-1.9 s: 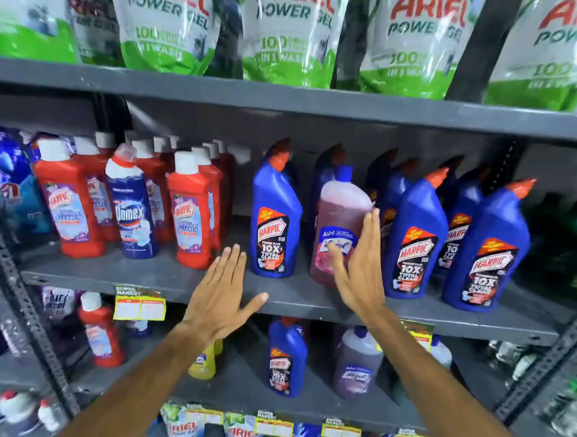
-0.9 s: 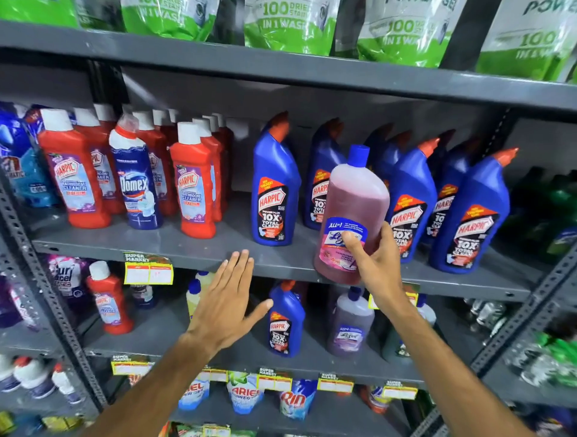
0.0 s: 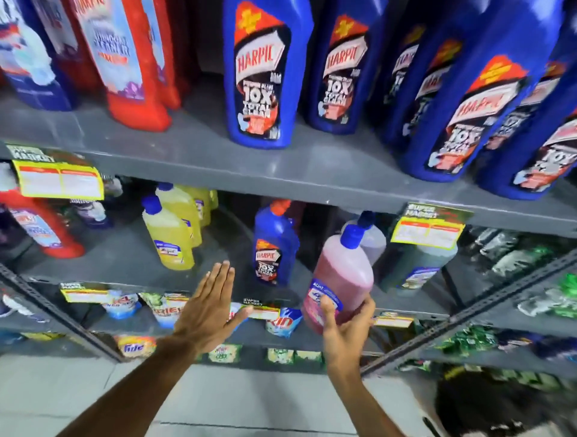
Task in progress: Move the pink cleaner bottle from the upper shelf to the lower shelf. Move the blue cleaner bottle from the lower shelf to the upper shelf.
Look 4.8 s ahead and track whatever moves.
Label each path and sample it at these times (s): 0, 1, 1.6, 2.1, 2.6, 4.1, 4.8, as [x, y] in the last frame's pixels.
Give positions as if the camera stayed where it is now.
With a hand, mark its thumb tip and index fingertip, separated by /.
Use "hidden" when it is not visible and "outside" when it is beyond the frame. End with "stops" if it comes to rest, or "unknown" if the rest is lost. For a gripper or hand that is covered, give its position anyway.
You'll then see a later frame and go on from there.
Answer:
pink Lizol cleaner bottle: [339, 281] [318, 249] [322, 255] stops
blue Harpic cleaner bottle: [275, 244] [275, 244] [271, 239] [269, 257] [322, 182] [348, 92] [344, 89]
left hand: [251, 306]/[229, 273] [255, 298]/[233, 262] [254, 295]/[233, 265] [251, 319]/[228, 277] [256, 242]/[218, 160] [258, 174]/[216, 116] [259, 173]/[216, 116]
right hand: [324, 297]/[352, 288] [306, 265]/[338, 261] [260, 238]/[282, 214] [261, 265]/[279, 242] [304, 169]/[341, 109] [328, 162]/[353, 120] [327, 157]/[361, 114]

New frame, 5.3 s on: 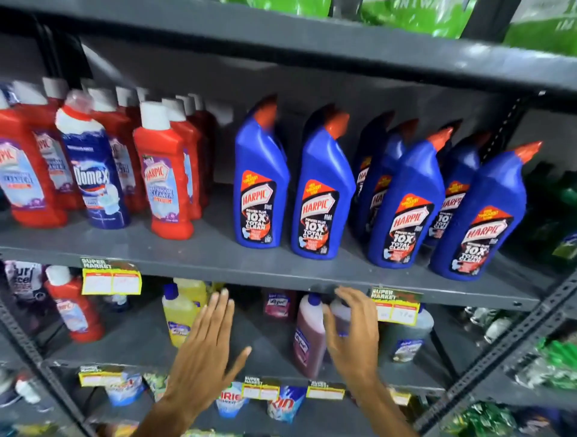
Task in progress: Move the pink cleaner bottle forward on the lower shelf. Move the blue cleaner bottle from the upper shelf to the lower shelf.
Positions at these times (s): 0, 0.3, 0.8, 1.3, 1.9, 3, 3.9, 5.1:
pink Lizol cleaner bottle: [310, 336] [310, 336] [312, 328] [277, 312] [279, 316] [281, 315] [285, 321] [285, 321]
dark blue Domex cleaner bottle: [93, 165] [93, 165] [93, 165] [93, 165] [93, 165] [93, 165] [93, 165] [110, 169]
left hand: [250, 346]/[230, 301] [249, 390]/[233, 347] [254, 380]/[234, 341] [255, 376]/[235, 340] [255, 377]/[235, 340] [254, 377]/[235, 339] [132, 361]/[82, 309] [39, 264]/[17, 234]
right hand: [328, 308]/[339, 291] [313, 354]/[331, 334] [295, 357]/[317, 348] [272, 348]/[284, 328] [275, 349]/[284, 331] [275, 357]/[287, 332] [144, 338]/[158, 292] [90, 203]/[118, 189]

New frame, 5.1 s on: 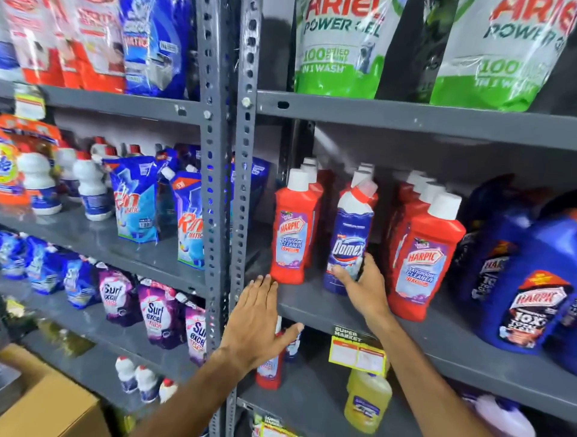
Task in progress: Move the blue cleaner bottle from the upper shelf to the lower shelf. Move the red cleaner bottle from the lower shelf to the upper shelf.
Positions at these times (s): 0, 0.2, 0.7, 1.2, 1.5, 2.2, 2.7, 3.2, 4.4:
dark blue Domex cleaner bottle: [350, 239] [350, 239] [339, 271] [303, 369] [299, 384] [311, 364] stops
red Harpic cleaner bottle: [269, 368] [269, 368] [269, 368] [269, 368] [269, 368] [269, 368] [269, 368] [272, 346] [337, 267]
left hand: [299, 323]/[270, 287] [300, 322]/[271, 282] [291, 377]/[267, 322] outside/[254, 387] outside/[251, 404] [282, 435]/[260, 392] [282, 435]/[260, 392] outside/[261, 394] [299, 328]/[272, 283]
right hand: [333, 269]/[350, 257] [334, 270]/[351, 257] [321, 312]/[339, 290] [287, 411]/[304, 380] [289, 417]/[302, 396] [299, 390]/[314, 377] [301, 391]/[323, 382] [263, 368]/[276, 357] [331, 307]/[341, 289]

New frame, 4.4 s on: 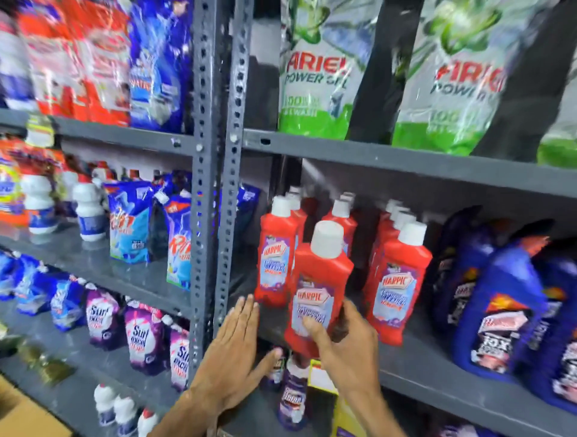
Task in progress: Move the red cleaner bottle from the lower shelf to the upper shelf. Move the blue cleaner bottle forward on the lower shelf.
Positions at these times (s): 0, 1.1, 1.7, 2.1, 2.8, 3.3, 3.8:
dark blue Domex cleaner bottle: [294, 393] [294, 393] [294, 393] [294, 393] [295, 382] [264, 376] [264, 375]
red Harpic cleaner bottle: [317, 290] [326, 271] [326, 269] [347, 269] stops
left hand: [278, 350]/[254, 304] [280, 338]/[251, 311] [281, 340]/[252, 306] [263, 433]/[243, 395] outside/[238, 419] outside/[239, 413] outside/[240, 410]
right hand: [307, 328]/[317, 310] [312, 316]/[325, 295] [316, 314]/[339, 290] [291, 417]/[288, 412] [283, 423]/[293, 412] [255, 422]/[266, 404] [254, 418]/[267, 402]

